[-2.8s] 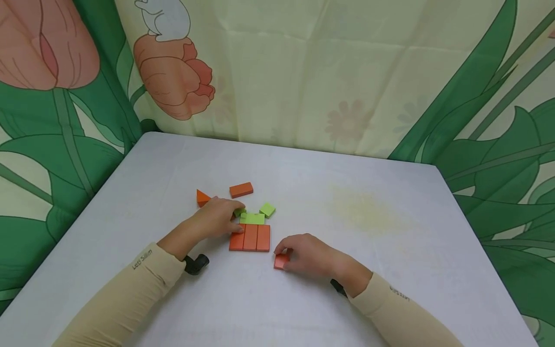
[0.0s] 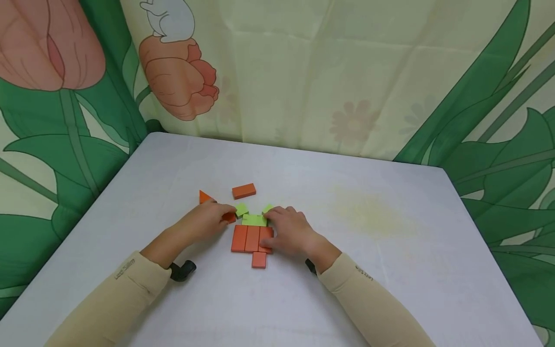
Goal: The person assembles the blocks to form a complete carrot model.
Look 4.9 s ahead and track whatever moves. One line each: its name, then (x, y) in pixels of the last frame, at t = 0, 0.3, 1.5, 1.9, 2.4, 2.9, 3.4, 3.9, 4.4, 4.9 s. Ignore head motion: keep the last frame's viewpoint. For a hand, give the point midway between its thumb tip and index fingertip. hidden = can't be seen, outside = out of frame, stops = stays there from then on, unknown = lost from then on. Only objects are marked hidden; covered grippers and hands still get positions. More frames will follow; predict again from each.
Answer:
small orange square block: (229, 217) (221, 223) (241, 265) (245, 261) stops
left hand: (233, 219) (227, 224) (241, 267) (247, 259) (250, 260) (258, 258) (260, 257) (259, 247) (237, 189) (243, 190)

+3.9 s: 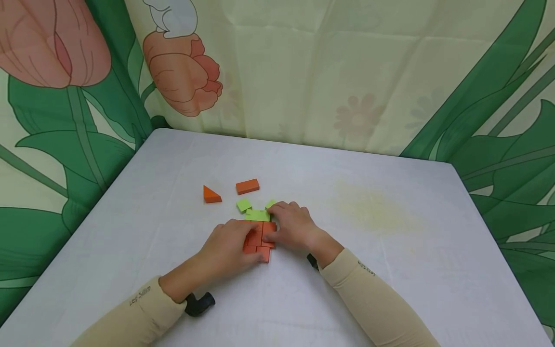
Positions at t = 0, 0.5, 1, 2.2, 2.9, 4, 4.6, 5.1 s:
orange rectangular block: (247, 186) (247, 186) (248, 187) (249, 262) (253, 270) (253, 268) (258, 270) (258, 270)
left hand: (262, 242) (240, 184) (247, 186) (246, 261) (252, 266) (260, 257) (233, 216) (207, 201)

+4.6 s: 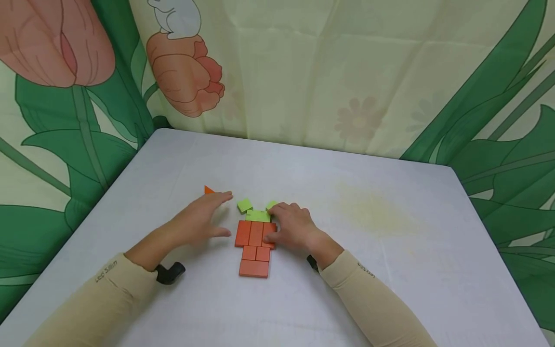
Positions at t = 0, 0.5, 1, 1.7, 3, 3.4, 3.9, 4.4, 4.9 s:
orange triangular block: (209, 191) (212, 201) (214, 207) (242, 237) (263, 292) (265, 291) (263, 300) (257, 289) (254, 282)
left hand: (234, 216) (208, 201) (212, 207) (239, 237) (263, 294) (264, 295) (267, 304) (261, 291) (259, 282)

